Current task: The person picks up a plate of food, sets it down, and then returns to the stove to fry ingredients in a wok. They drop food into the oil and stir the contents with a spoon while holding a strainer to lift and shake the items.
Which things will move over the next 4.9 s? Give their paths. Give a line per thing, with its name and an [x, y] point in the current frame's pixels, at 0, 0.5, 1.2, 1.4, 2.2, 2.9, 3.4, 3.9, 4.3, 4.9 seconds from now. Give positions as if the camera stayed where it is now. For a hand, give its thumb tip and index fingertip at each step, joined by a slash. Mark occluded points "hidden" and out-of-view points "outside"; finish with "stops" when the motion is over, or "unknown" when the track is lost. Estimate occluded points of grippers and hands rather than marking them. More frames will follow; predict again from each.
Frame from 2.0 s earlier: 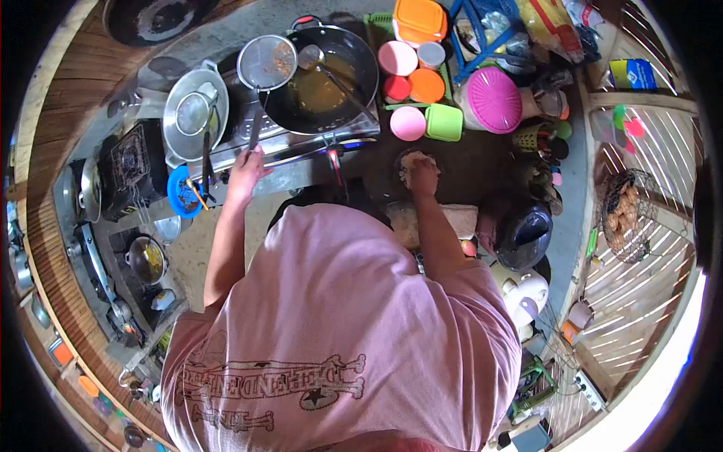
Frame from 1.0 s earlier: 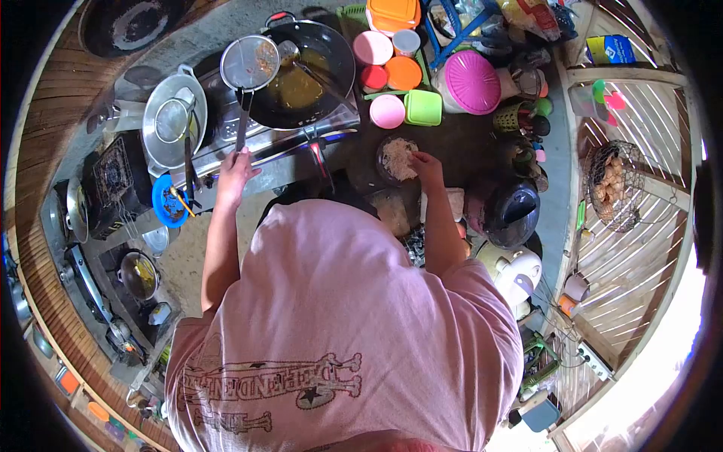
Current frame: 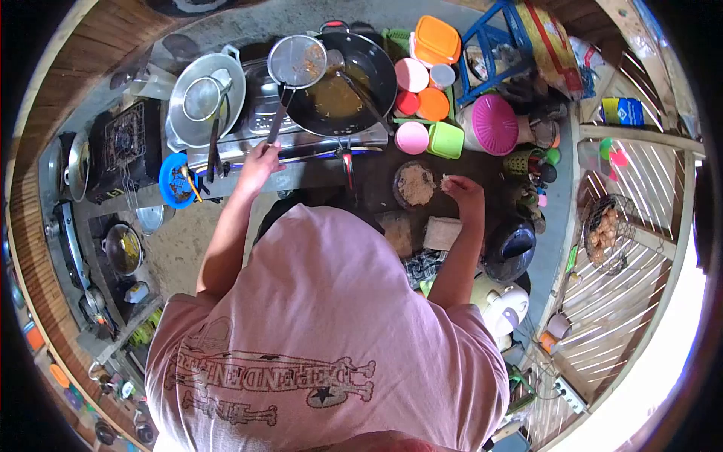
metal mesh strainer with dark handle: [296, 64] [284, 64] [277, 65] [277, 66] [275, 62] [266, 58] [270, 59] [273, 61] [273, 65] [268, 69]
handful of floured food shreds: [445, 180] [361, 91] [342, 50] [345, 64] [345, 62] [352, 59] [355, 58] [345, 34] [352, 64] [333, 40]
left hand: [278, 139]/[278, 148] [274, 141]/[275, 150] [271, 141]/[274, 151] [271, 141]/[273, 151] [264, 139]/[265, 151] [245, 135]/[247, 146] [245, 136]/[248, 146] [252, 140]/[252, 150] [255, 143]/[256, 152] [260, 150]/[258, 158]
right hand: [448, 181]/[448, 176] [358, 87]/[356, 83] [333, 44]/[332, 36] [336, 59]/[333, 52] [330, 56]/[327, 52] [328, 54]/[331, 49] [326, 53]/[330, 49] [323, 27]/[319, 22] [336, 59]/[333, 57] [324, 34]/[317, 31]

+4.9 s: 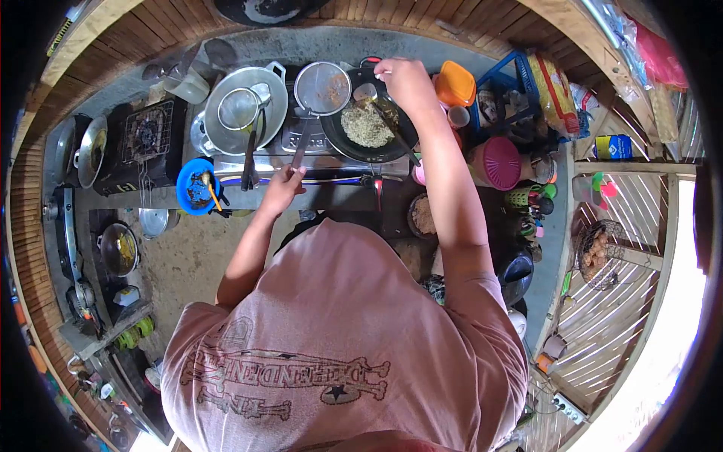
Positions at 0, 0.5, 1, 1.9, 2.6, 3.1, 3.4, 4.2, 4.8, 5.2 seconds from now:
long metal spatula: [387, 121] [387, 121] [387, 121] [387, 121] [387, 121] [387, 121] [387, 122] [404, 117] [411, 129] [420, 131]
handful of floured food shreds: [380, 76] [379, 93] [382, 71] [371, 122] stops
right hand: [385, 70]/[379, 67] [386, 86]/[381, 83] [390, 66]/[379, 61] [400, 35]/[394, 28] [392, 67]/[388, 60] [422, 137]/[428, 134] [410, 159]/[423, 156] [419, 130]/[422, 122] [430, 141]/[433, 135] [433, 140]/[438, 134]

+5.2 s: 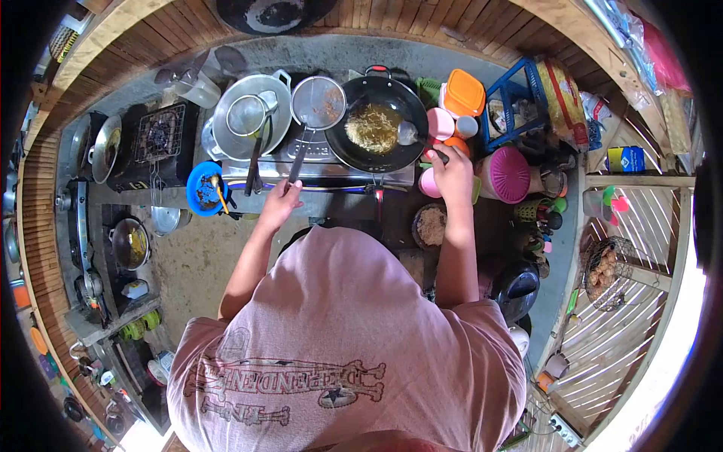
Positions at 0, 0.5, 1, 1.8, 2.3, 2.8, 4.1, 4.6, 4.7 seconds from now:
long metal spatula: [421, 141] [426, 132] [416, 137] [426, 134] [426, 127] [419, 127] [429, 127] [425, 132] [430, 133]

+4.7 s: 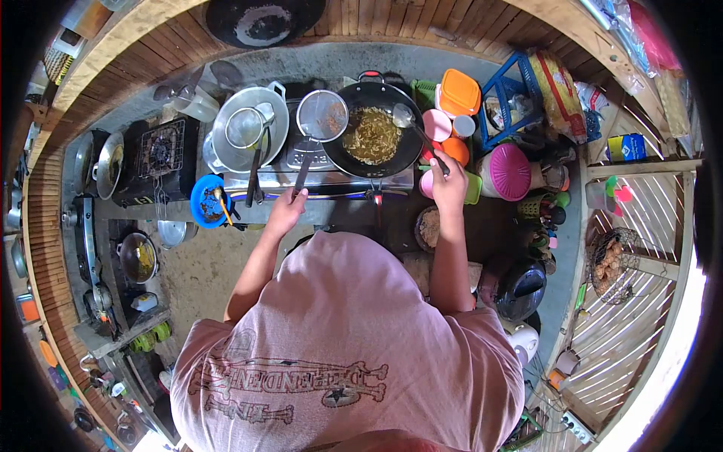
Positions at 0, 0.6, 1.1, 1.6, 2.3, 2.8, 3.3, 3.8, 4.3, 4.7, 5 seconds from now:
long metal spatula: [420, 136] [422, 144] [417, 146] [412, 138] [413, 133] [410, 136] [407, 142] [407, 148] [417, 140] [421, 140] [426, 145]

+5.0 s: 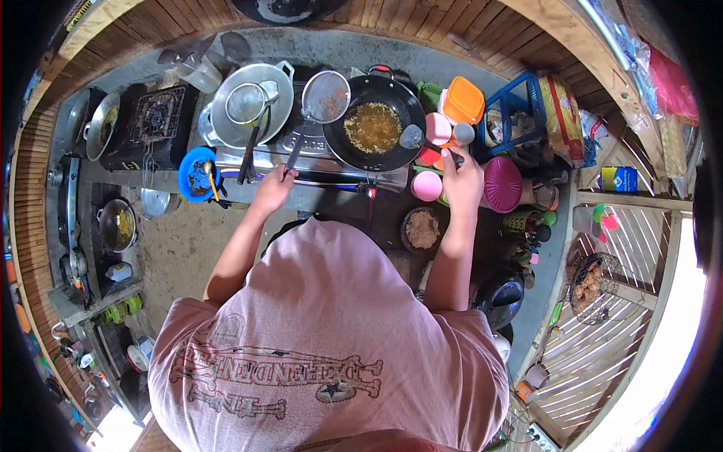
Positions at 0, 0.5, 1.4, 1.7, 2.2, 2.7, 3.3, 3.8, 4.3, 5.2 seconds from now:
metal mesh strainer with dark handle: [325, 99] [345, 106] [347, 99] [339, 93] [331, 95] [332, 94] [329, 97] stops
long metal spatula: [430, 146] [421, 152] [419, 152] [420, 138] [380, 121] [384, 159] [394, 129] [381, 156] [407, 144] [403, 163]
left hand: [292, 169]/[292, 172] [298, 159]/[297, 162] [303, 150]/[297, 151] [296, 153]/[299, 157] [293, 163]/[297, 168] stops
right hand: [446, 149]/[453, 147] [437, 151]/[444, 151] [430, 149]/[437, 150] [428, 142]/[434, 141] [392, 142]/[392, 132] [407, 187]/[401, 177] [407, 159]/[403, 147] [402, 184]/[398, 173] [419, 168]/[415, 156] [418, 192]/[415, 181]

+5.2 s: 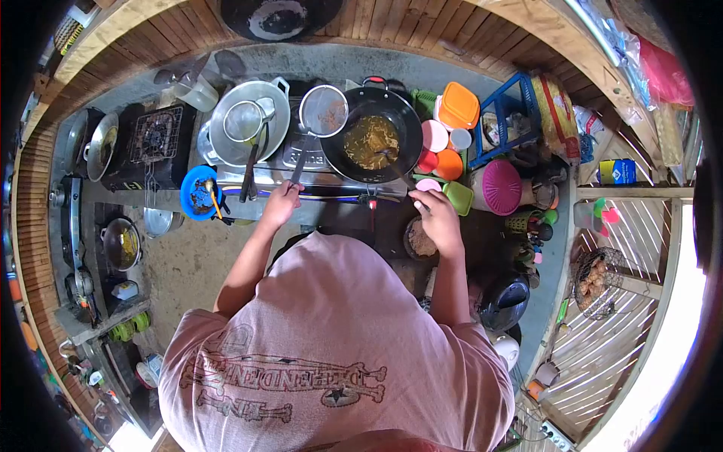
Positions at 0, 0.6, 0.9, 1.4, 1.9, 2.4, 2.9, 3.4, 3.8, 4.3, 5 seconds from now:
long metal spatula: [401, 174] [384, 156] [379, 172] [405, 159] [380, 153] [394, 171] [391, 144] [375, 170] [395, 171] [388, 150] [394, 168]
right hand: [417, 202]/[414, 191] [398, 183]/[395, 165] [402, 204]/[398, 188] [419, 184]/[417, 169] [395, 182]/[390, 166] [412, 198]/[411, 185] [403, 171]/[402, 157] [393, 200]/[389, 185] [412, 197]/[409, 182] [402, 179]/[397, 163] [409, 196]/[407, 182]

